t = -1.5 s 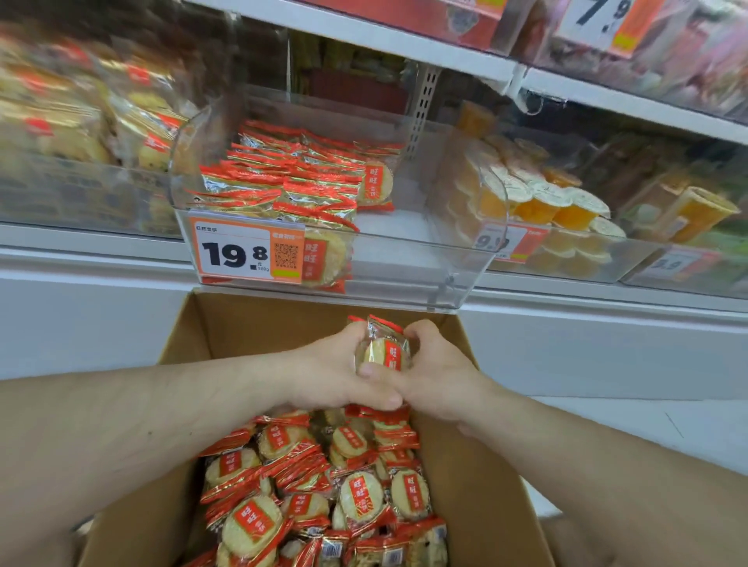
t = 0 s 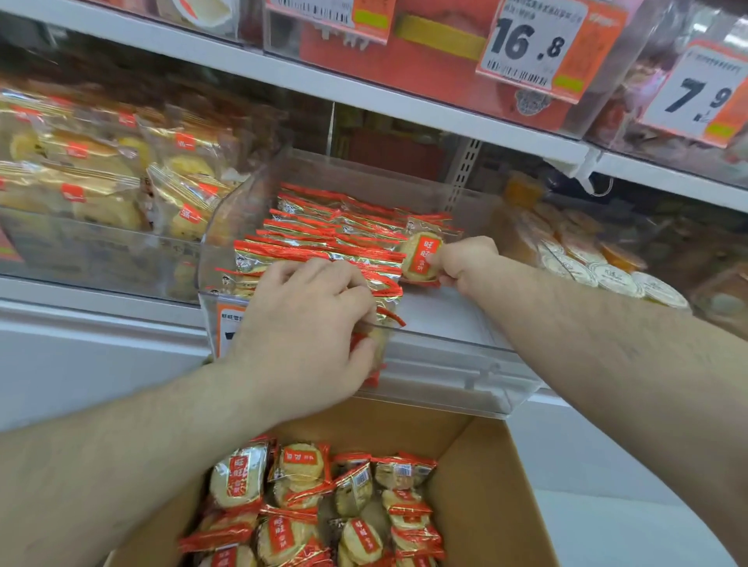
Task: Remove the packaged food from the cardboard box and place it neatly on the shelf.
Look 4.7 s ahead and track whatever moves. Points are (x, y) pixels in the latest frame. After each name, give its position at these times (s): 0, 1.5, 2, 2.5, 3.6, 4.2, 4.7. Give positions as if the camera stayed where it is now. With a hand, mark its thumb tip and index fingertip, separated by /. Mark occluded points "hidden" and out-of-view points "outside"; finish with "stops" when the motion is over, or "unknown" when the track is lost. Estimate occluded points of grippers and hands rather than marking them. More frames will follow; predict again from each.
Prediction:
red-edged rice cracker packet: hidden hidden hidden (317, 549) (342, 495) (417, 436) (454, 365)
left hand: (371, 341)/(359, 332) (356, 515)/(366, 512) unknown
right hand: (418, 258)/(437, 257) (398, 534)/(401, 543) unknown

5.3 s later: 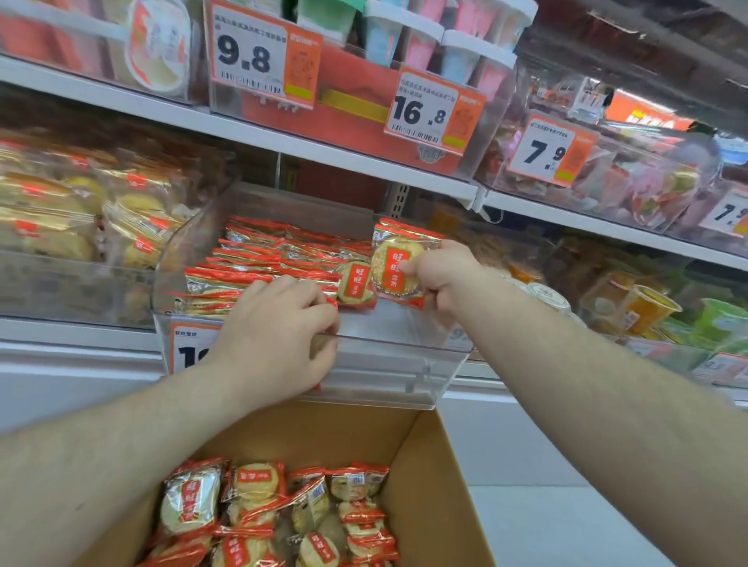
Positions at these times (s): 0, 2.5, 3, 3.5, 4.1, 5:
red-edged rice cracker packet: (399, 268) (357, 296) stops
red-edged rice cracker packet: hidden hidden hidden hidden (273, 545) (311, 518)
red-edged rice cracker packet: hidden hidden hidden hidden outside (362, 471)

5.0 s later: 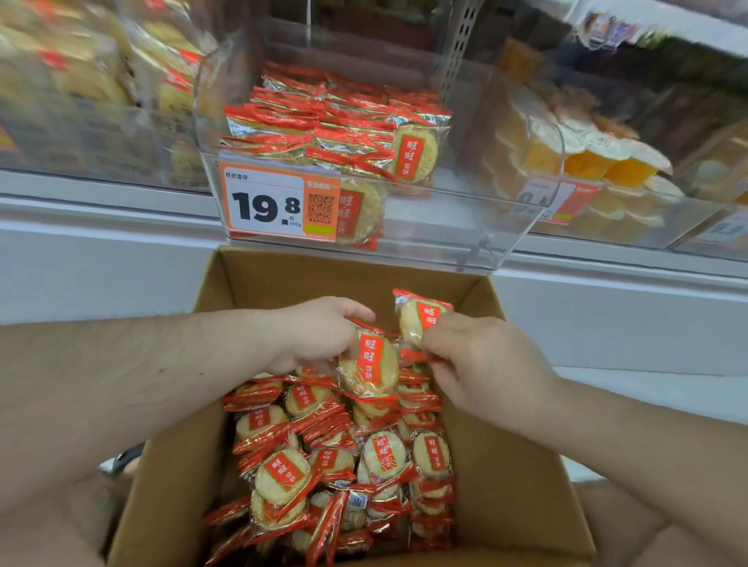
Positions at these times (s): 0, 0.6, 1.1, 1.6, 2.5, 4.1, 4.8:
red-edged rice cracker packet: (370, 362) (408, 294) (522, 107) (420, 162) (413, 167) stops
red-edged rice cracker packet: hidden hidden hidden hidden hidden (373, 386) (344, 385)
left hand: (356, 357)/(384, 322) (422, 293)/(435, 233) (382, 177)/(385, 103) (351, 196)/(358, 182) (342, 187)/(362, 180) (361, 384)/(356, 323) (342, 384)/(363, 320)
right hand: (439, 356)/(430, 360) (413, 290)/(449, 239) (508, 108)/(525, 86) (424, 162)/(426, 159) (419, 186)/(416, 176) (379, 385)/(375, 371) (417, 446)/(411, 436)

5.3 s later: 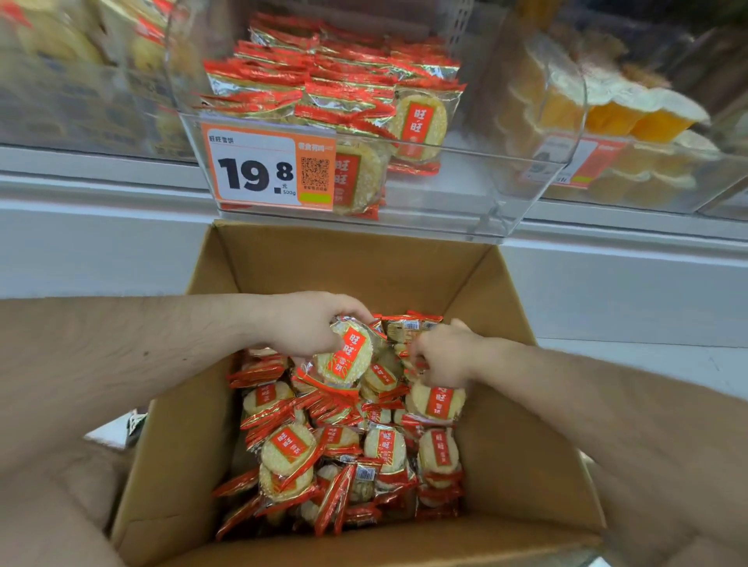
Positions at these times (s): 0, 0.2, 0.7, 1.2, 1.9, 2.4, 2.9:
red-edged rice cracker packet: (346, 353) (353, 337) hidden hidden hidden hidden hidden
red-edged rice cracker packet: (436, 400) (450, 356) (419, 333) (415, 242) outside (423, 130) (416, 137)
left hand: (340, 337)/(375, 317) (348, 319)/(385, 298) (416, 332)/(432, 265) (414, 246)/(433, 162) (356, 186)/(370, 123) (342, 211)/(358, 180) (344, 209)/(355, 181)
right hand: (421, 374)/(416, 369) (424, 321)/(432, 323) (389, 292)/(404, 276) (447, 193)/(467, 185) (530, 47)/outside (430, 145)/(434, 95) (414, 146)/(444, 76)

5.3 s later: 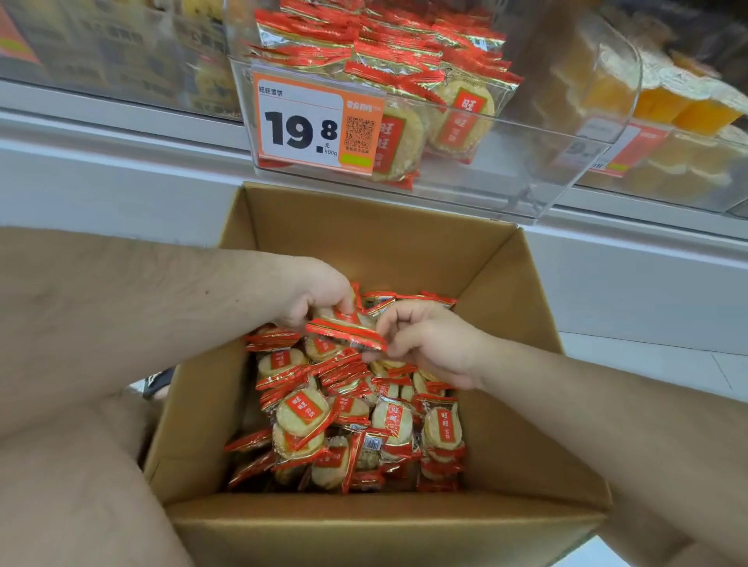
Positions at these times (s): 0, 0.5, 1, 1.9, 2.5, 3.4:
red-edged rice cracker packet: (347, 330) (327, 323) (355, 309) hidden hidden hidden
red-edged rice cracker packet: (393, 421) (410, 369) (426, 320) (477, 223) (526, 37) (457, 137)
right hand: (385, 355)/(380, 339) (344, 443)/(356, 414) (436, 375)/(452, 330) (461, 271)/(487, 162) (519, 84)/(540, 32) (458, 145)/(480, 71)

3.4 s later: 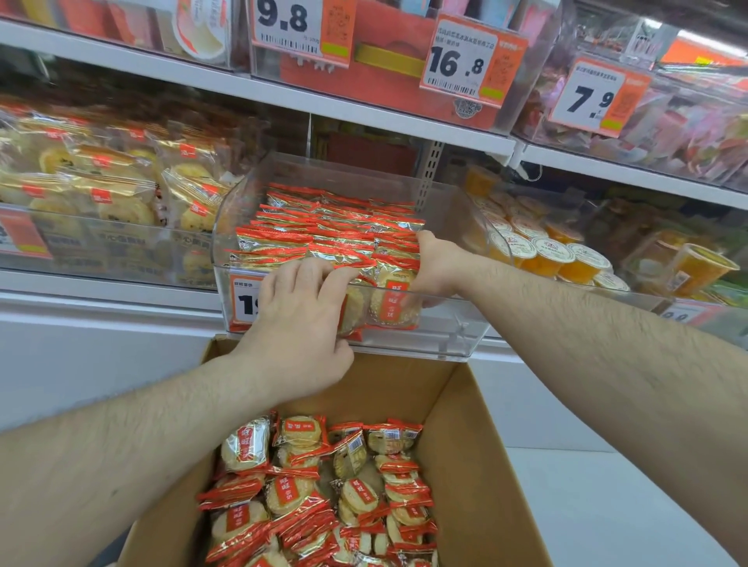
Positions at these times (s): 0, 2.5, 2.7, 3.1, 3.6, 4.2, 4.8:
red-edged rice cracker packet: hidden (250, 489) (274, 472) (336, 427) hidden hidden hidden
red-edged rice cracker packet: hidden outside (362, 476) (373, 426) (393, 389) (432, 252) (402, 294)
left hand: (340, 341)/(347, 274) (252, 466)/(271, 440) (264, 452)/(285, 433) (332, 416)/(365, 391) (393, 400)/(412, 301) (340, 335)/(356, 292) (339, 333)/(358, 294)
right hand: (395, 304)/(407, 249) outside/(314, 532) (368, 471)/(370, 458) (380, 422)/(383, 409) (396, 404)/(405, 310) (436, 274)/(425, 228) (405, 275)/(401, 246)

